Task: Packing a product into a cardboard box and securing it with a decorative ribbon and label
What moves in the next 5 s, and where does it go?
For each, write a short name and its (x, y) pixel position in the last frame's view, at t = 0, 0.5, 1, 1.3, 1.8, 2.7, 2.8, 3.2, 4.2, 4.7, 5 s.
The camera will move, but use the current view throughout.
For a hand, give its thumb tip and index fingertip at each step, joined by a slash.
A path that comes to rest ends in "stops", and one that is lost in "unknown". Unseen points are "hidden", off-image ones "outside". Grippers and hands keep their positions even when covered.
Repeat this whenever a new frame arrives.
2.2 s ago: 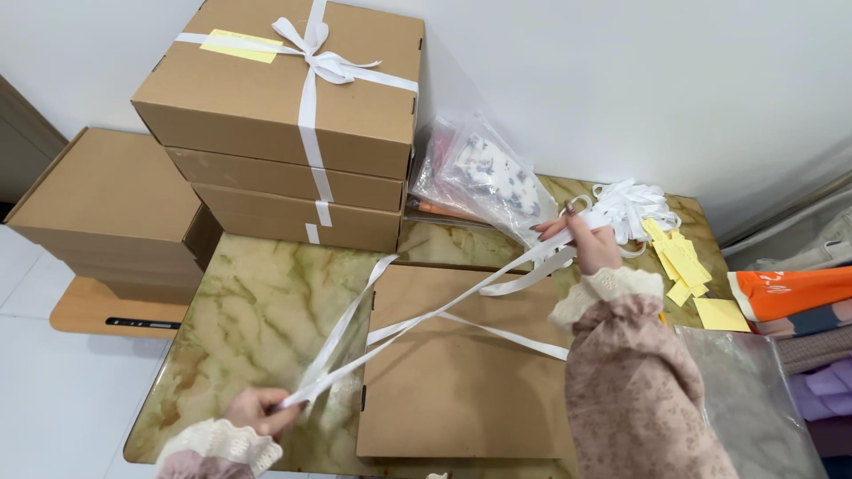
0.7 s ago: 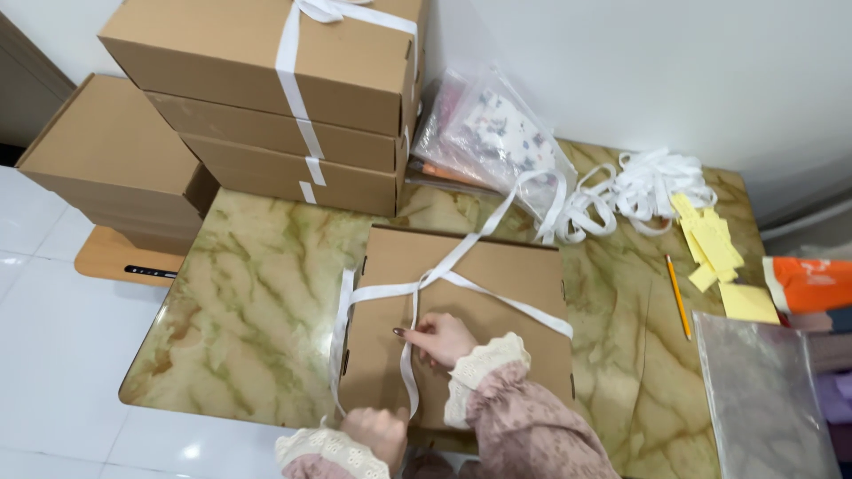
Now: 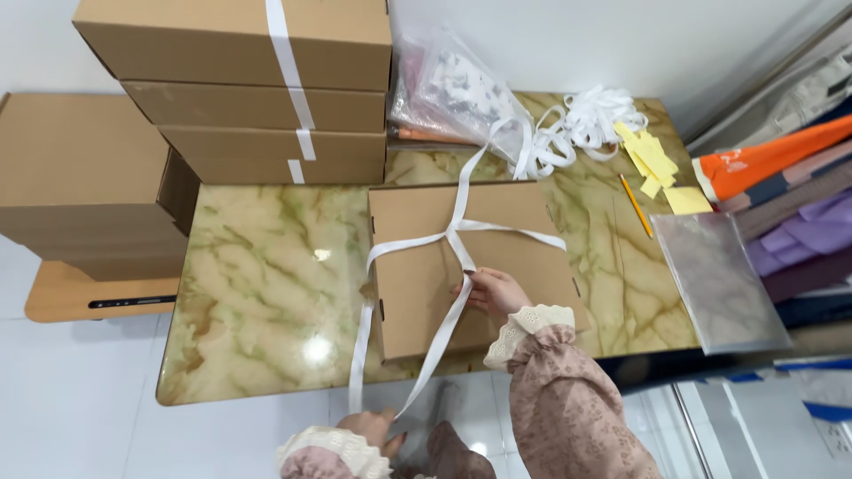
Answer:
flat brown cardboard box: (473, 270) (473, 270) (473, 270) (473, 270) (473, 270) (473, 270) (473, 270) (462, 263) (504, 309) (512, 278) (517, 209)
long white ribbon: (451, 233) (454, 252) (459, 253) (461, 249) (464, 239) (468, 249) (469, 249) (466, 256) (499, 282) (526, 241) (562, 179)
left hand: (403, 439)/(392, 429) (374, 404)/(363, 404) (432, 252)/(420, 258) (459, 237)/(462, 215) (477, 205)/(466, 211) (464, 206)/(456, 189) (463, 206)/(464, 175) (463, 209)/(468, 188) (491, 236)/(485, 221) (472, 228)/(463, 217) (435, 208)/(437, 191)
right hand: (468, 277)/(467, 285) (481, 302)/(481, 311) (493, 311)/(491, 320) (494, 311)/(496, 325) (500, 323)/(502, 338) (511, 341)/(515, 359) (511, 342)/(517, 359) (514, 356)/(515, 368) (571, 392)/(570, 396) (597, 278)/(595, 284) (583, 220)/(580, 230)

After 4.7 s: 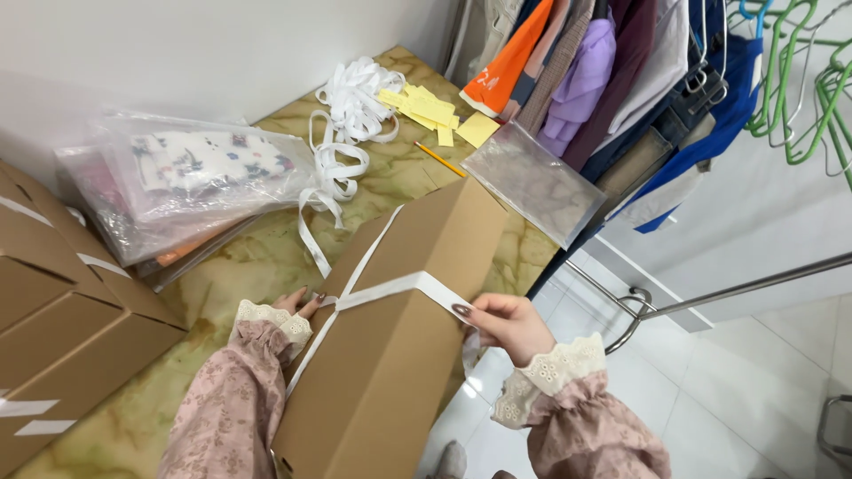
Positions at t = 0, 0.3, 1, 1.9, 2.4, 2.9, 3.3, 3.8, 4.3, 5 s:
flat brown cardboard box: (393, 333) (349, 315) (307, 289) (252, 299) (237, 243) (209, 247) (293, 317) (327, 338) stops
long white ribbon: (379, 290) (362, 254) (338, 247) (301, 281) (293, 250) (240, 239) (326, 294) (326, 318) (319, 320) (321, 323)
left hand: (321, 298)/(306, 287) (269, 310)/(256, 288) (294, 417)/(194, 406) (210, 392)/(158, 397) (73, 430)/(85, 402) (72, 419)/(83, 399) (198, 406)/(182, 418) (258, 466)/(246, 403) (265, 394)/(233, 379) (334, 383)/(316, 353)
right hand: (461, 314)/(464, 320) (412, 286)/(416, 294) (369, 272)/(372, 284) (409, 372)/(403, 370) (462, 361)/(453, 349) (494, 347)/(478, 332) (475, 368)/(477, 378) (487, 330)/(464, 324) (383, 246)/(366, 238) (393, 345)/(399, 338)

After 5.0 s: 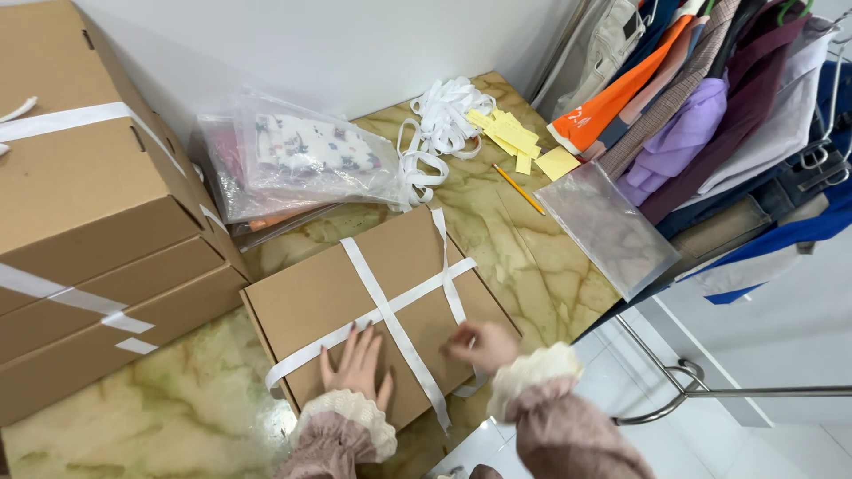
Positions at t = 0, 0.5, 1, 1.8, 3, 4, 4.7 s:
left hand: (386, 368)/(376, 336) (358, 335)/(349, 333) (370, 334)/(368, 334) (369, 336)/(371, 339) (412, 353)/(397, 378) (397, 337)/(390, 310) (405, 339)/(400, 306)
right hand: (445, 348)/(451, 343) (419, 389)/(424, 384) (369, 277)/(374, 270) (380, 286)/(384, 289) (391, 305)/(387, 298) (447, 389)/(452, 409) (445, 287)/(457, 287)

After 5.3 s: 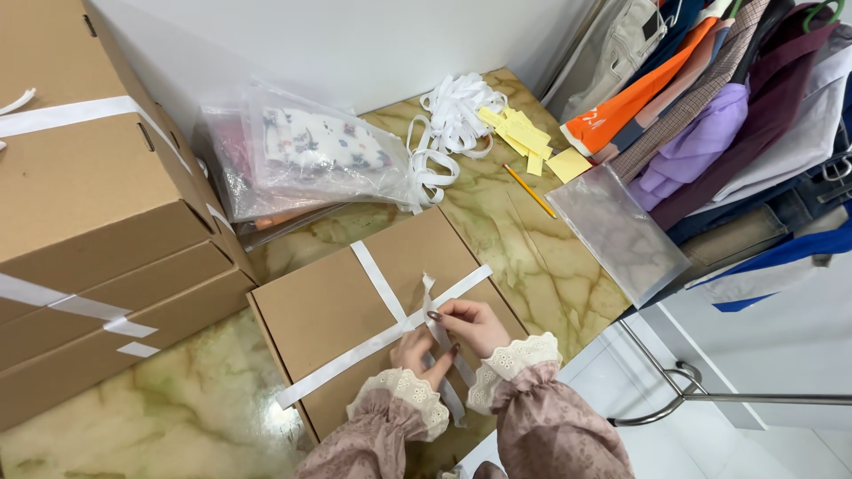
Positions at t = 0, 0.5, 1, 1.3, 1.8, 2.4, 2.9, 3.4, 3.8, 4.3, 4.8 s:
long white ribbon: (410, 323) (407, 325) (410, 322) (411, 321) (420, 316) (424, 314) (423, 304) (428, 296) (424, 318) (418, 316) (417, 328)
left hand: (454, 350)/(449, 334) (446, 357)/(444, 364) (453, 366)/(454, 361) (415, 329)/(409, 322) (418, 319)/(406, 306) (426, 322)/(420, 321) (427, 295)/(423, 316) (417, 272)/(416, 274) (406, 214)/(398, 213) (392, 223)/(380, 212) (447, 442)/(459, 370)
right hand: (437, 318)/(434, 321) (438, 297)/(433, 298) (478, 289)/(475, 289) (499, 340)/(499, 341) (484, 362)/(487, 357) (475, 339)/(474, 339) (443, 305)/(439, 301) (444, 305)/(439, 299) (437, 273)/(436, 251) (416, 267)/(416, 266) (419, 257)/(422, 262)

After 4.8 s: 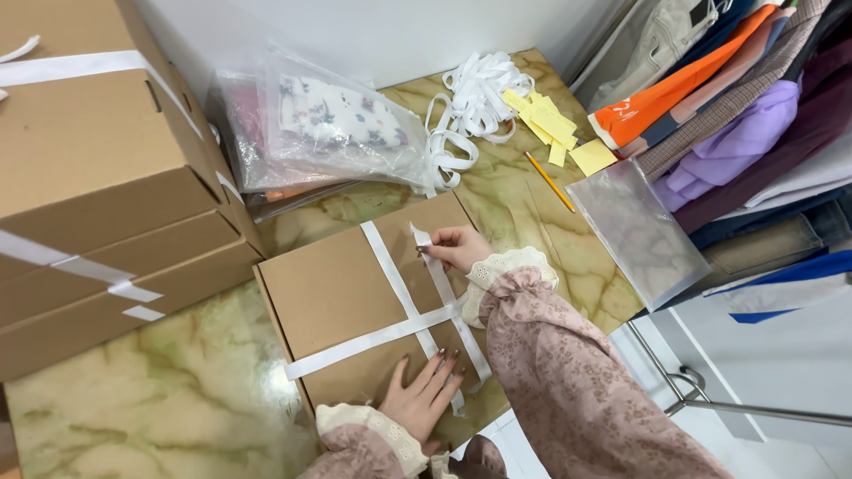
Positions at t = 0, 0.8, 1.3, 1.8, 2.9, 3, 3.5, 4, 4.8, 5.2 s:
long white ribbon: (417, 323) (417, 332) (408, 322) (391, 318) (410, 297) (412, 298) (400, 292) (401, 294) (385, 297) (387, 295)
left hand: (438, 442)/(456, 371) (449, 402)/(459, 387) (446, 392)/(455, 379) (442, 395)/(447, 403) (386, 265)/(397, 280) (388, 263)/(399, 284) (380, 265)/(388, 277) (385, 272)/(380, 258) (357, 282)/(347, 250) (364, 282)/(359, 256)
right hand: (424, 250)/(427, 255) (422, 246)/(428, 257) (408, 230)/(414, 240) (386, 227)/(392, 237) (365, 263)/(366, 256) (376, 263)/(365, 255) (409, 278)/(390, 252) (417, 265)/(422, 272) (383, 258)/(392, 275) (381, 255)/(389, 269)

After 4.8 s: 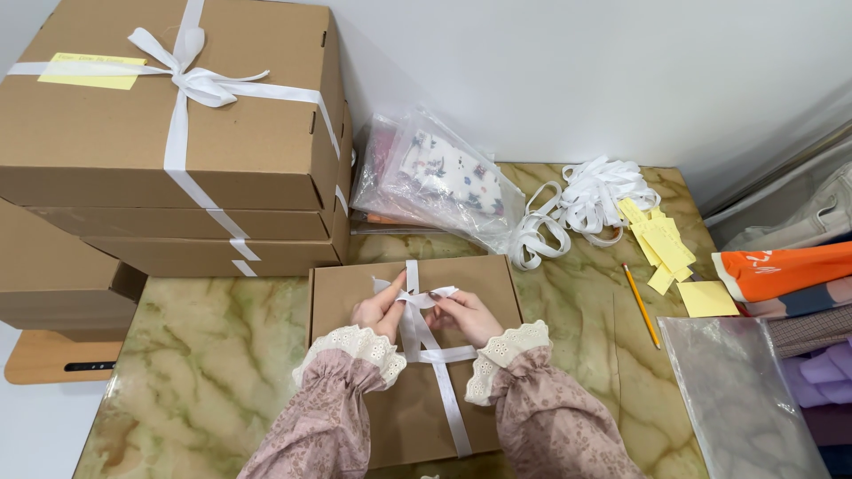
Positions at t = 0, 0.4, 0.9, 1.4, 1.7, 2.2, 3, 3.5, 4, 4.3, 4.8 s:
long white ribbon: (418, 330) (420, 329) (422, 328) (421, 328) (421, 328) (419, 330) (424, 332) (426, 339) (427, 338) (427, 351) (432, 356)
left hand: (399, 305)/(404, 275) (405, 308)/(411, 285) (407, 316)/(411, 290) (410, 317)/(414, 299) (412, 320)/(413, 314) (408, 327)/(403, 330) (418, 330)/(415, 333) (414, 325)/(411, 327) (400, 316)/(404, 328) (370, 325)/(369, 335) (328, 339)/(319, 354)
right hand: (432, 296)/(433, 315) (431, 292)/(433, 308) (438, 295)/(443, 308) (437, 292)/(442, 304) (438, 293)/(444, 306) (438, 293)/(446, 308) (429, 313)/(429, 320) (445, 335)/(445, 335) (450, 341)/(453, 352) (497, 344)/(500, 354) (552, 342)/(554, 349)

